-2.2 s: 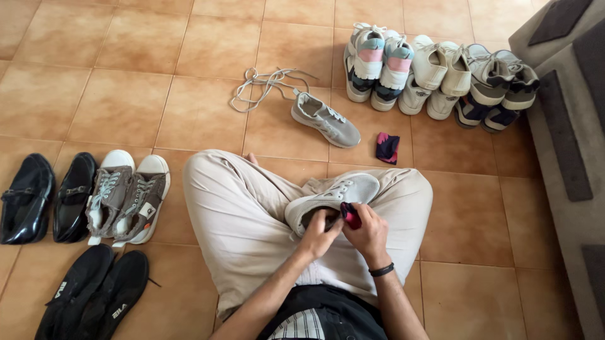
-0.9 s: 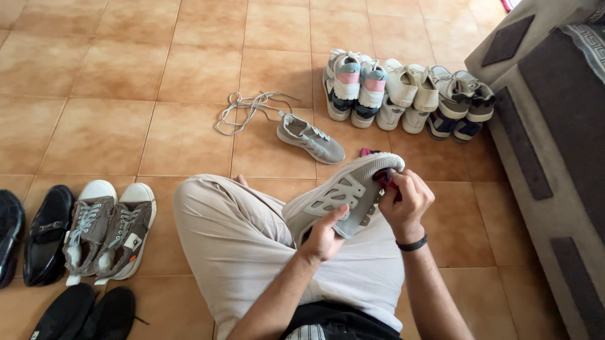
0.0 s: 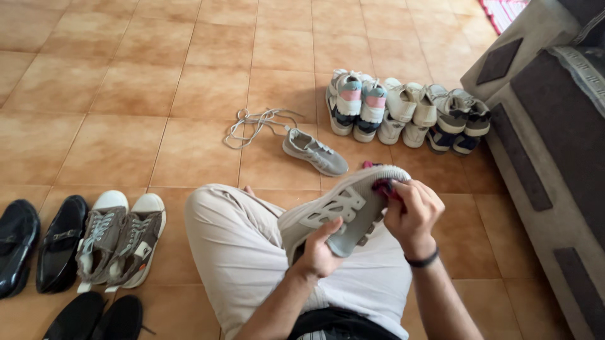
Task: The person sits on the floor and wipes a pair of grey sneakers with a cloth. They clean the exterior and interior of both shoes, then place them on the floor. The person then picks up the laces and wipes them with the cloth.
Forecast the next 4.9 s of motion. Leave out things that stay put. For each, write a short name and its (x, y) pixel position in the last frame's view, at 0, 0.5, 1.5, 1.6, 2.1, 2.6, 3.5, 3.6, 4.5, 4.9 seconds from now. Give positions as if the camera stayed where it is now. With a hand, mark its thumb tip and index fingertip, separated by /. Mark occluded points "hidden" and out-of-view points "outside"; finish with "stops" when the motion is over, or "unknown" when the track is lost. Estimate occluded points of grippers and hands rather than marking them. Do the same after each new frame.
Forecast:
grey mesh sneaker: (342, 210) (333, 221) (338, 217) (339, 210) (343, 206) (350, 210) (345, 192) (341, 195) (341, 198) (331, 205)
maroon cloth: (386, 189) (405, 190) (374, 212) (361, 222) (388, 198) (441, 189) (359, 211) (378, 193) (366, 210) (358, 182)
left hand: (336, 217)/(361, 206) (356, 236)/(363, 217) (359, 248)/(366, 219) (326, 228)/(356, 210) (317, 219)/(357, 202) (301, 217)/(357, 197) (320, 205)/(354, 184) (326, 213)/(348, 182) (300, 197)/(341, 186) (316, 203)/(331, 189)
right hand: (389, 196)/(387, 199) (406, 191)/(408, 193) (383, 218)/(384, 223) (375, 222)/(374, 232) (399, 196)/(397, 206) (437, 182)/(441, 186) (381, 194)/(382, 208) (391, 184)/(392, 202) (374, 201)/(376, 206) (359, 186)/(362, 180)

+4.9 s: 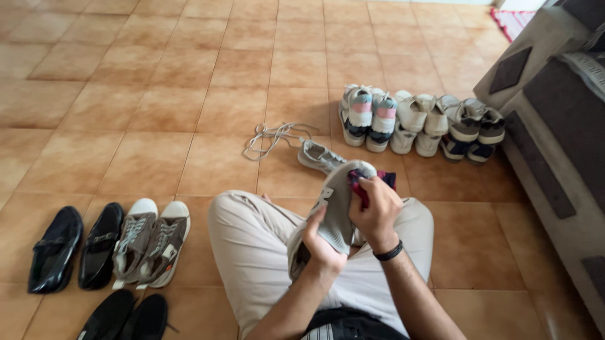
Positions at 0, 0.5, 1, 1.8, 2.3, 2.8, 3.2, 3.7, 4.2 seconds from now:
grey mesh sneaker: (335, 210) (330, 230) (326, 223) (328, 227) (327, 226) (330, 217) (339, 206) (346, 192) (334, 194)
maroon cloth: (358, 186) (355, 238) (323, 256) (338, 230) (336, 225) (330, 232) (330, 228) (347, 217) (380, 203)
left hand: (320, 208)/(334, 194) (313, 222)/(331, 217) (317, 229)/(323, 227) (313, 231)/(326, 221) (313, 222)/(329, 217) (310, 211)/(334, 208) (314, 209)/(341, 206) (328, 213)/(345, 203) (286, 195)/(325, 180)
right hand: (360, 190)/(362, 184) (357, 231)/(361, 231) (327, 257)/(326, 254) (342, 233)/(341, 232) (340, 231)/(339, 226) (338, 236)/(335, 230) (341, 231)/(340, 227) (354, 215)/(352, 216) (382, 192)/(383, 198)

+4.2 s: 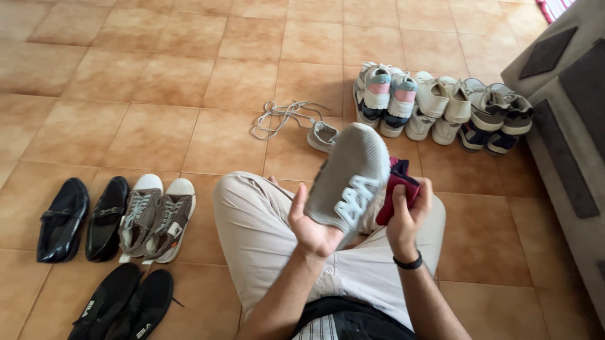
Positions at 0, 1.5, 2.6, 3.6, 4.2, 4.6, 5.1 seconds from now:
grey mesh sneaker: (350, 183) (348, 158) (323, 183) (314, 196) (318, 190) (315, 193) (305, 184)
maroon cloth: (397, 194) (364, 213) (374, 209) (361, 196) (350, 196) (353, 205) (382, 203)
left hand: (299, 182)/(341, 167) (325, 183)/(354, 171) (331, 210)/(324, 184) (347, 202)/(364, 196) (337, 199)/(359, 189) (326, 204)/(345, 192) (339, 193)/(361, 190)
right hand: (399, 183)/(400, 189) (362, 209)/(363, 208) (370, 198)/(368, 191) (358, 192)/(362, 182) (360, 198)/(359, 204) (348, 208)/(357, 213) (379, 192)/(389, 201)

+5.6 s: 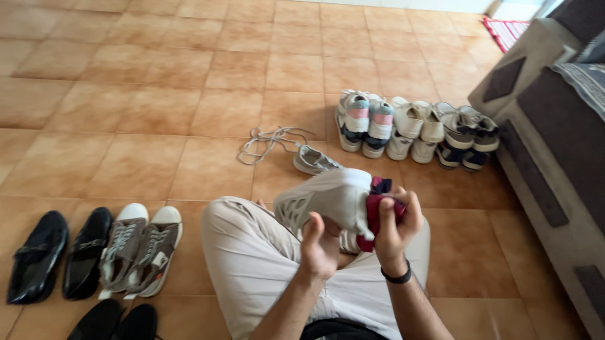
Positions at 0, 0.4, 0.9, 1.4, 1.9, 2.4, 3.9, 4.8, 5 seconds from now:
grey mesh sneaker: (326, 201) (337, 192) (331, 193) (320, 207) (322, 213) (329, 212) (322, 238) stops
maroon cloth: (380, 213) (355, 204) (365, 202) (339, 238) (331, 230) (324, 218) (303, 240) (310, 264) (303, 256)
left hand: (313, 216)/(331, 195) (333, 210)/(341, 215) (320, 211)/(331, 204) (289, 216)/(314, 201) (308, 213)/(332, 212) (320, 214)/(327, 216) (297, 241)/(308, 245) stops
right hand: (383, 198)/(387, 207) (354, 199)/(360, 206) (357, 196)/(362, 204) (343, 215)/(350, 222) (326, 211)/(331, 211) (322, 219)/(327, 219) (305, 242)/(308, 243) (307, 252)/(310, 251) (304, 245)/(309, 249)

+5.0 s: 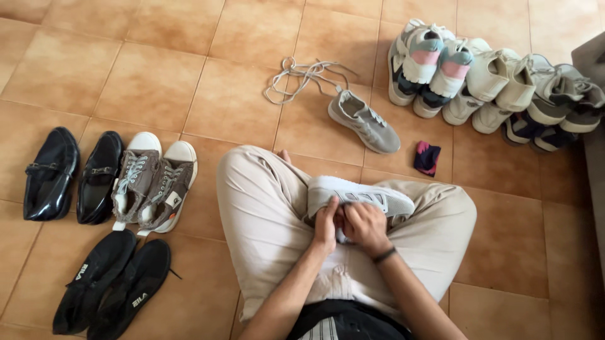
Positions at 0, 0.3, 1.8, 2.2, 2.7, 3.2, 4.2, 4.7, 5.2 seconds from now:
grey mesh sneaker: (357, 198) (358, 194) (394, 210) (397, 211) (394, 211) (394, 194) (349, 188) (358, 201) (356, 206)
maroon cloth: (341, 219) (381, 231) (387, 219) (413, 214) (403, 223) (394, 208) (394, 162) stops
navy and pink cloth: (426, 158) (426, 158) (426, 158) (426, 158) (426, 158) (426, 158) (423, 146) (417, 168) (377, 192)
left hand: (333, 193)/(343, 201) (339, 192)/(352, 198) (380, 196)/(405, 211) (394, 192)/(418, 204) (388, 189)/(414, 201) (378, 171)/(410, 181) (370, 190)/(372, 185) (373, 205)/(380, 203) (375, 222)/(379, 211)
right hand: (344, 207)/(349, 212) (389, 217)/(389, 220) (394, 219)/(396, 223) (411, 213)/(415, 221) (411, 219)/(411, 225) (397, 206)/(399, 211) (417, 153)/(431, 143) (416, 168)/(419, 164) (385, 203)/(376, 196)

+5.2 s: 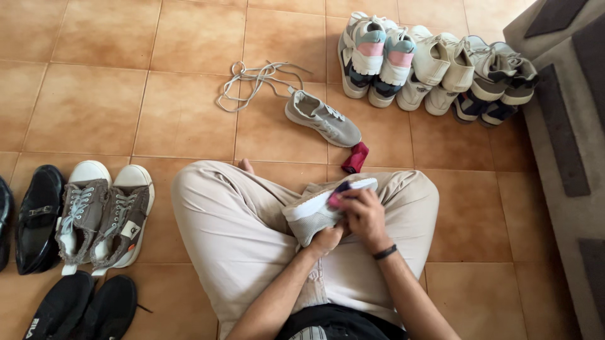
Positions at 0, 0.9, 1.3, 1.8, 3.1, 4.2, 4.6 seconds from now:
grey mesh sneaker: (323, 208) (322, 205) (328, 207) (330, 205) (344, 205) (355, 197) (358, 194)
navy and pink cloth: (338, 195) (339, 191) (356, 191) (355, 196) (384, 186) (363, 200) (358, 210)
left hand: (343, 221)/(346, 209) (339, 217)/(344, 207) (341, 218)/(344, 205) (339, 215)/(343, 205) (369, 212)/(373, 215) (343, 179)/(369, 182) (343, 175)/(373, 180)
right hand: (346, 206)/(336, 201) (344, 204)/(336, 198) (356, 198)/(352, 191) (358, 205)/(354, 199) (393, 192)/(387, 188) (373, 211)/(362, 208) (369, 211)/(365, 209)

